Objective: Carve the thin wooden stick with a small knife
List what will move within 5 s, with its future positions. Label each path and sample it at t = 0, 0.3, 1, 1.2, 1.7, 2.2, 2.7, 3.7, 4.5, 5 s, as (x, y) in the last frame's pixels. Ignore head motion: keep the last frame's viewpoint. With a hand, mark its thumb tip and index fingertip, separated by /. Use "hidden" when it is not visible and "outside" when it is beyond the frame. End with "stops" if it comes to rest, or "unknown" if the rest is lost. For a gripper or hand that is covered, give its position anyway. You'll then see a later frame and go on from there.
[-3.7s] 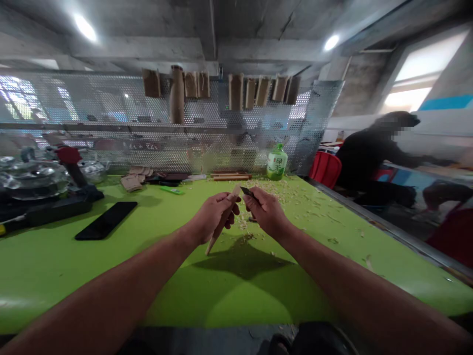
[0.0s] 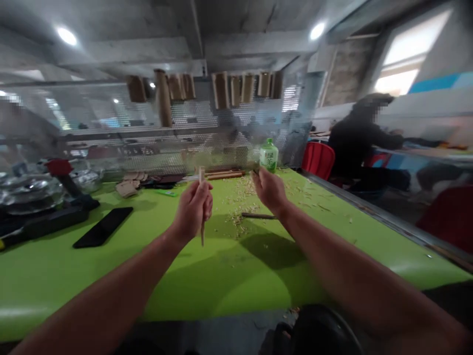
thin wooden stick: (202, 206) (206, 212) (210, 211) (210, 211) (210, 211) (215, 196) (218, 198) (208, 191) (216, 195) (218, 194)
small carving knife: (256, 173) (239, 184) (237, 192) (236, 192) (233, 192) (228, 193) (230, 194) (239, 187) (230, 196) (230, 196)
left hand: (207, 184)/(208, 192) (218, 189)/(219, 193) (224, 193)/(220, 203) (225, 194)/(221, 205) (225, 194)/(221, 205) (221, 196)/(216, 207) (223, 198)/(221, 208) (216, 189)/(215, 195) (224, 195)/(214, 206) (225, 195)/(216, 205)
right hand: (250, 172)/(253, 177) (233, 187)/(237, 193) (227, 194)/(235, 199) (227, 194)/(235, 199) (227, 193)/(235, 199) (227, 195)/(231, 198) (228, 195)/(233, 198) (232, 190)/(238, 197) (224, 197)/(228, 196) (224, 196)/(230, 199)

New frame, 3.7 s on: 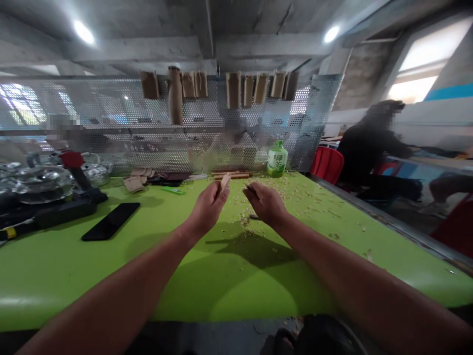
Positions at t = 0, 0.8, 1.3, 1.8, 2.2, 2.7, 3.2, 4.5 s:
thin wooden stick: (220, 190) (228, 195) (230, 195) (231, 195) (231, 195) (229, 197) (231, 195) (199, 187)
small carving knife: (251, 189) (242, 198) (241, 198) (241, 199) (242, 199) (240, 197) (240, 196) (269, 172)
left hand: (229, 189)/(227, 195) (237, 196)/(226, 206) (238, 196)/(227, 206) (237, 197)/(229, 206) (237, 197)/(231, 205) (236, 198)/(225, 208) (236, 195)/(233, 204) (209, 171)/(201, 186)
right hand: (244, 191)/(249, 200) (235, 198)/(238, 197) (235, 197)/(240, 200) (236, 197)/(240, 202) (236, 199)/(240, 203) (238, 198)/(241, 204) (238, 196)/(242, 200) (269, 174)/(268, 183)

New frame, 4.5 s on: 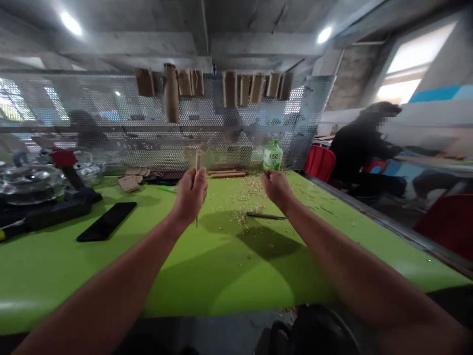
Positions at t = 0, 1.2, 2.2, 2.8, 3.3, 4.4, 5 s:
thin wooden stick: (197, 187) (222, 210) (227, 197) stops
small carving knife: (265, 171) (245, 193) (244, 194) stops
left hand: (207, 171)/(200, 186) (234, 192)/(237, 194) (232, 194)/(234, 202) (233, 194)/(233, 205) (232, 195)/(230, 205) (229, 194)/(229, 203) (229, 195)/(225, 206)
right hand: (265, 173)/(264, 182) (240, 194)/(247, 201) (242, 194)/(243, 200) stops

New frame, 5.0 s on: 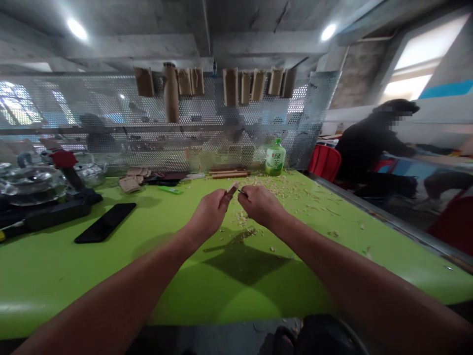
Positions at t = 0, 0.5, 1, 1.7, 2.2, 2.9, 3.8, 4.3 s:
thin wooden stick: (228, 196) (229, 195) (231, 194) (233, 197) (206, 195) (222, 210) (231, 194) (232, 194)
small carving knife: (242, 192) (241, 192) (244, 191) (248, 190) (258, 177) (247, 190) (244, 195) (243, 195)
left hand: (230, 195)/(225, 206) (229, 195)/(227, 205) (232, 194)/(229, 206) (240, 193)/(237, 204) (207, 174)/(210, 180) (230, 188)/(234, 189) (233, 195)/(231, 205) (234, 196)/(233, 204)
right hand: (241, 194)/(243, 202) (240, 193)/(242, 199) (243, 193)/(245, 197) (245, 191)/(246, 192) (259, 177)/(258, 186) (240, 190)/(247, 199) (242, 195)/(245, 202) (241, 196)/(244, 202)

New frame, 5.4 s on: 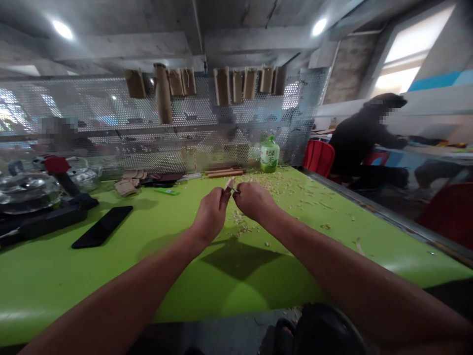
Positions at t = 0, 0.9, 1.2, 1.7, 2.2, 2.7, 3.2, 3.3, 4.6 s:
thin wooden stick: (227, 191) (181, 187) (212, 204) (215, 207) (224, 194) (228, 195) stops
small carving knife: (236, 191) (276, 172) (259, 180) (253, 180) (245, 192) stops
left hand: (228, 193)/(224, 203) (193, 171)/(197, 179) (220, 183)/(220, 192) (227, 193)/(228, 188) (230, 196)/(223, 203) (231, 200)/(223, 204) stops
right hand: (236, 193)/(238, 196) (264, 181)/(265, 186) (254, 181)/(256, 190) (247, 184)/(256, 191) (235, 191)/(245, 202) (236, 193)/(240, 202) stops

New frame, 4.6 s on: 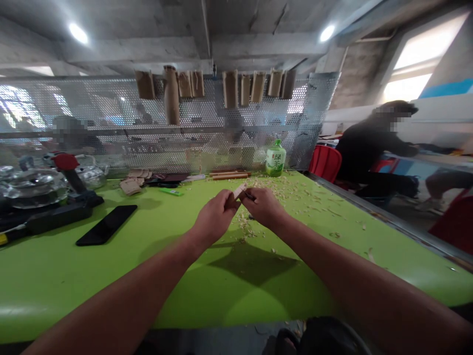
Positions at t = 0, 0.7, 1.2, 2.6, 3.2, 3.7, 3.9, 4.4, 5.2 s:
thin wooden stick: (235, 196) (235, 197) (233, 198) (226, 217) (228, 213) (228, 213) (229, 210) (232, 198) (212, 204)
small carving knife: (249, 196) (248, 195) (246, 194) (247, 195) (245, 198) (244, 199) (244, 198) (244, 196) (262, 178)
left hand: (237, 204)/(230, 207) (237, 204)/(230, 209) (238, 201)/(230, 210) (243, 199)/(235, 204) (244, 202)/(238, 205) (244, 203)/(239, 205) (242, 202)/(234, 208) (239, 199)/(232, 209) (222, 184)/(223, 189)
right hand: (242, 197)/(243, 204) (244, 197)/(245, 205) (244, 195)/(244, 200) (242, 195)/(245, 204) (243, 199)/(243, 205) (244, 200)/(243, 206) (243, 201)/(243, 207) (241, 197)/(242, 203) (260, 180)/(265, 191)

